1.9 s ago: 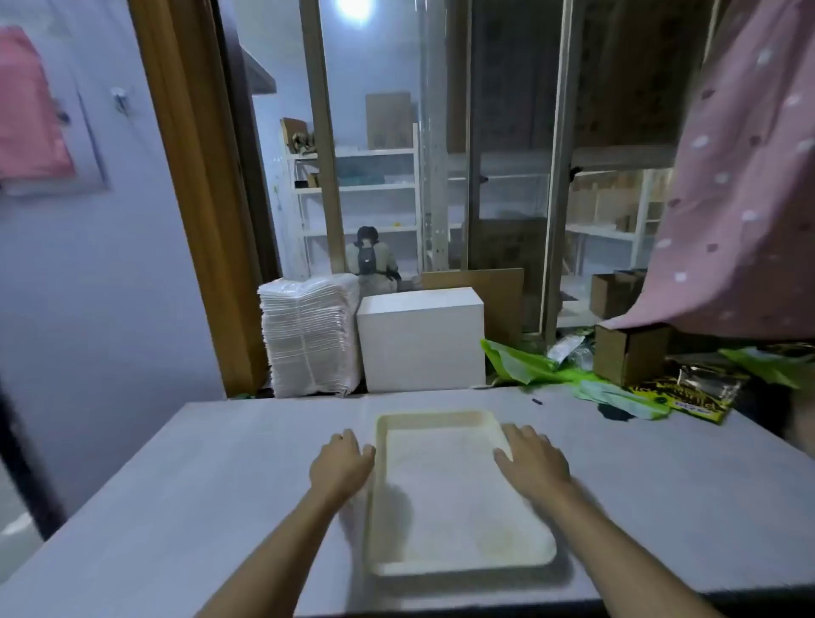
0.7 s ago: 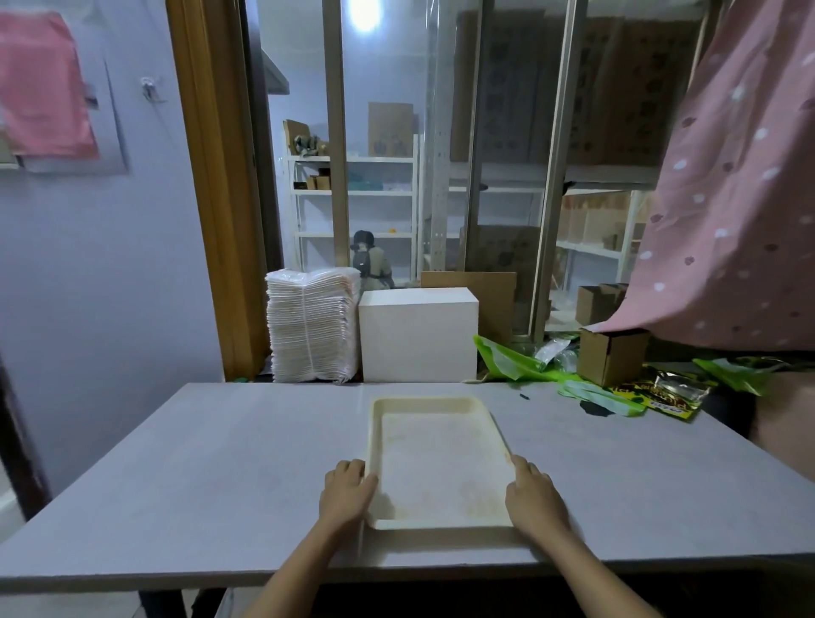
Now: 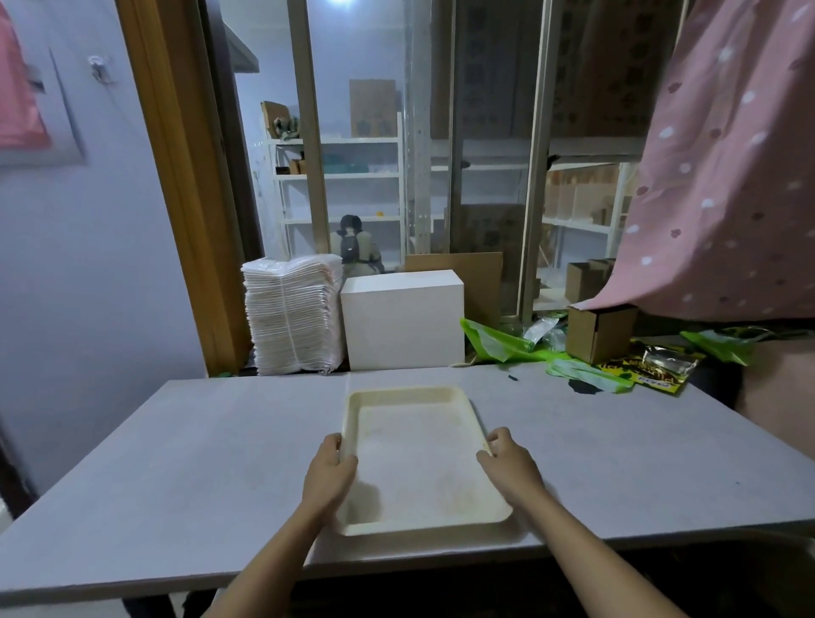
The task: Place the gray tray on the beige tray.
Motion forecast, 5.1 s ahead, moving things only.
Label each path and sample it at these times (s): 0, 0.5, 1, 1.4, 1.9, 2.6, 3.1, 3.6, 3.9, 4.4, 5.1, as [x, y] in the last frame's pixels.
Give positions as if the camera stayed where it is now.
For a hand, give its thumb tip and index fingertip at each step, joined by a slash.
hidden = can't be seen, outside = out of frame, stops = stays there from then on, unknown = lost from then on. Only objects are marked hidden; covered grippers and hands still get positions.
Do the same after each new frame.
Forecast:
gray tray: hidden hidden hidden hidden outside outside outside outside outside outside [424, 453]
left hand: [349, 455]/[349, 443] [345, 445]/[342, 464] [346, 438]/[346, 465] [257, 408]/[244, 442] outside outside outside outside outside outside [351, 451]/[363, 454]
right hand: [479, 450]/[488, 446] [483, 429]/[483, 444] [486, 428]/[484, 442] [391, 404]/[394, 405] outside outside outside outside outside [139, 430]/[141, 425] [488, 432]/[486, 439]

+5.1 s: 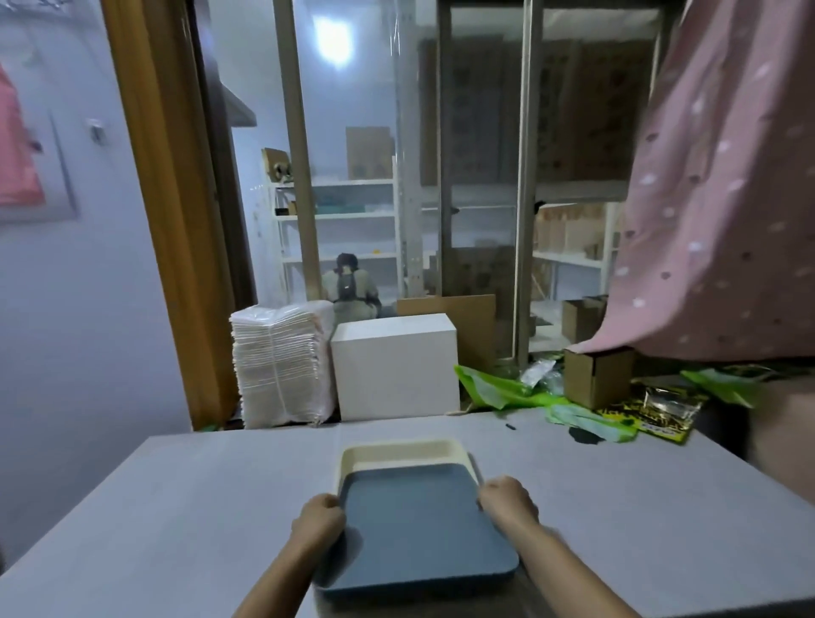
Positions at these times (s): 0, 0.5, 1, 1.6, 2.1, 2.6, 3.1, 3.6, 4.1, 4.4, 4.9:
beige tray: [410, 510] [410, 510] [410, 510] [410, 510] [413, 535] [412, 535] [412, 533] [410, 532] [410, 527] stops
left hand: [336, 522]/[350, 524] [336, 510]/[338, 488] [332, 519]/[340, 499] [343, 497]/[337, 515] [345, 505]/[341, 514] [339, 503]/[341, 513] [343, 498]/[330, 509] [356, 500]/[343, 508] [349, 503]/[337, 516] [356, 500]/[340, 519] [347, 520]/[333, 534]
right hand: [484, 495]/[482, 503] [470, 488]/[481, 487] [474, 492]/[483, 504] [464, 492]/[480, 495] [465, 476]/[486, 491] [469, 476]/[487, 492] [468, 493]/[483, 494] [456, 483]/[478, 498] [456, 495]/[463, 496] [456, 491]/[464, 494] [464, 512]/[463, 511]

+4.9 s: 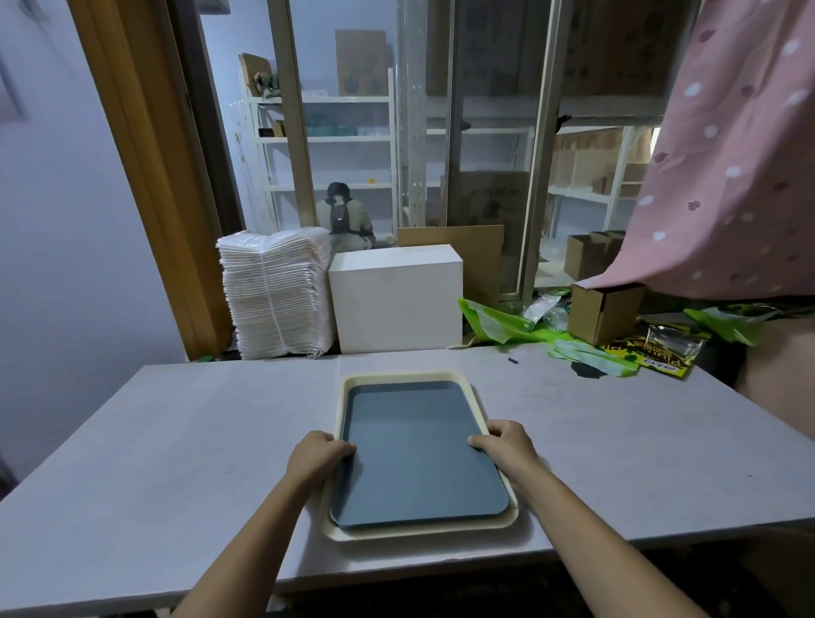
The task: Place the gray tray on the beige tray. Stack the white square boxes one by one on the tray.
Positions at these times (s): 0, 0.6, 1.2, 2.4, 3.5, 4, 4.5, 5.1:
beige tray: [414, 450] [414, 449] [413, 449] [409, 469] stops
left hand: [352, 447]/[339, 460] [359, 440]/[338, 457] [368, 442]/[339, 459] outside outside outside outside outside
right hand: [469, 441]/[468, 440] [461, 434]/[471, 444] [456, 443]/[468, 440] outside outside outside outside outside

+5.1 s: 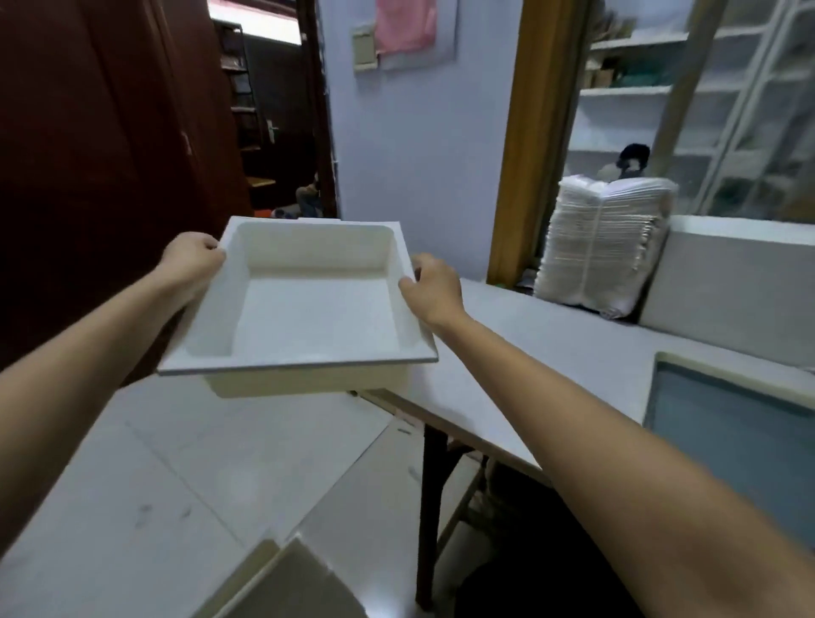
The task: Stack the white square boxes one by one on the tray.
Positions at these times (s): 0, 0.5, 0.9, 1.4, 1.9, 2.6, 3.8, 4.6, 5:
white square box: [309, 306] [698, 310] outside [802, 356] [755, 405] [779, 438] [805, 350] [761, 390] [775, 341]
left hand: [219, 259]/[231, 264] [587, 261]/[578, 259] [706, 333]/[661, 329] [671, 323]/[643, 314] [666, 317]/[670, 317] [702, 329]/[692, 330] [663, 257]/[660, 283] unknown
right hand: [408, 275]/[407, 273] [799, 303]/[813, 298] outside outside outside outside outside outside outside

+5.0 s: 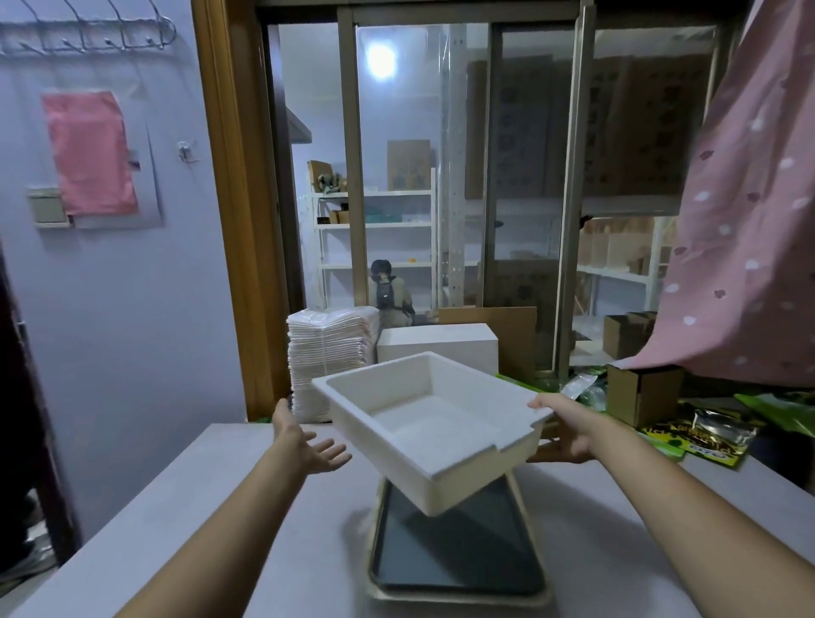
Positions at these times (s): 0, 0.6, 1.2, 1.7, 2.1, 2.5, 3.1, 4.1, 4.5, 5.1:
white square box: [430, 424] [431, 403] [444, 448] [453, 484] [455, 488] [454, 488] [454, 489] [458, 505] stops
left hand: [297, 394]/[322, 429] [373, 385]/[374, 403] [366, 408]/[373, 416] [380, 446]/[383, 460] [380, 451]/[383, 468] [379, 450]/[387, 466] [373, 433]/[372, 469] outside outside outside
right hand: [524, 410]/[529, 415] [518, 389]/[512, 414] [507, 407]/[510, 412] [520, 451]/[521, 457] [520, 459]/[520, 467] [518, 452]/[516, 465] [511, 435]/[505, 466] outside outside outside

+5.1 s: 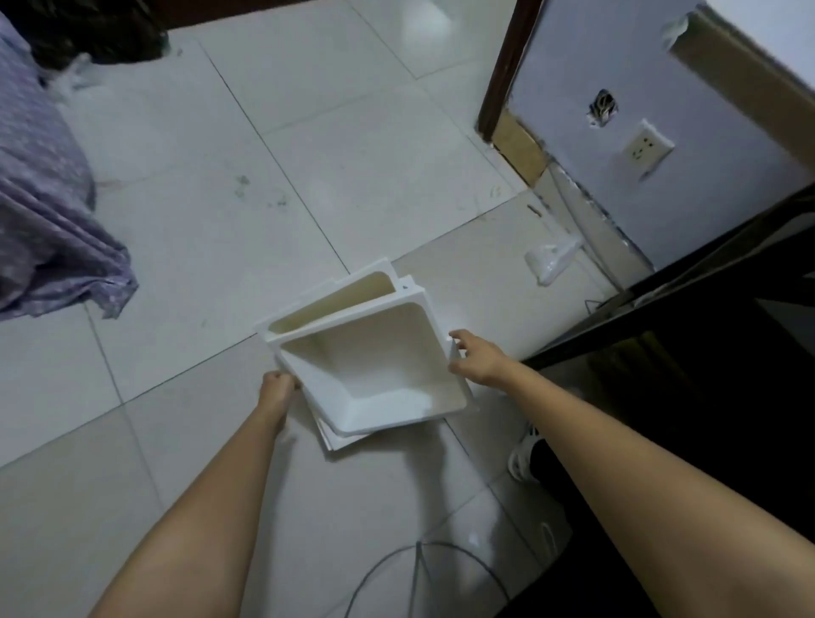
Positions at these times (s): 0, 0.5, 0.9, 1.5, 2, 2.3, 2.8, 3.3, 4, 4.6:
white square box: [369, 366] [377, 368] [381, 349] [470, 71] hidden hidden hidden hidden hidden hidden
left hand: [296, 385]/[293, 385] [294, 384]/[298, 377] [281, 332]/[277, 320] outside unknown
right hand: [451, 363]/[454, 333] [459, 349]/[448, 334] [482, 303]/[463, 288] outside unknown

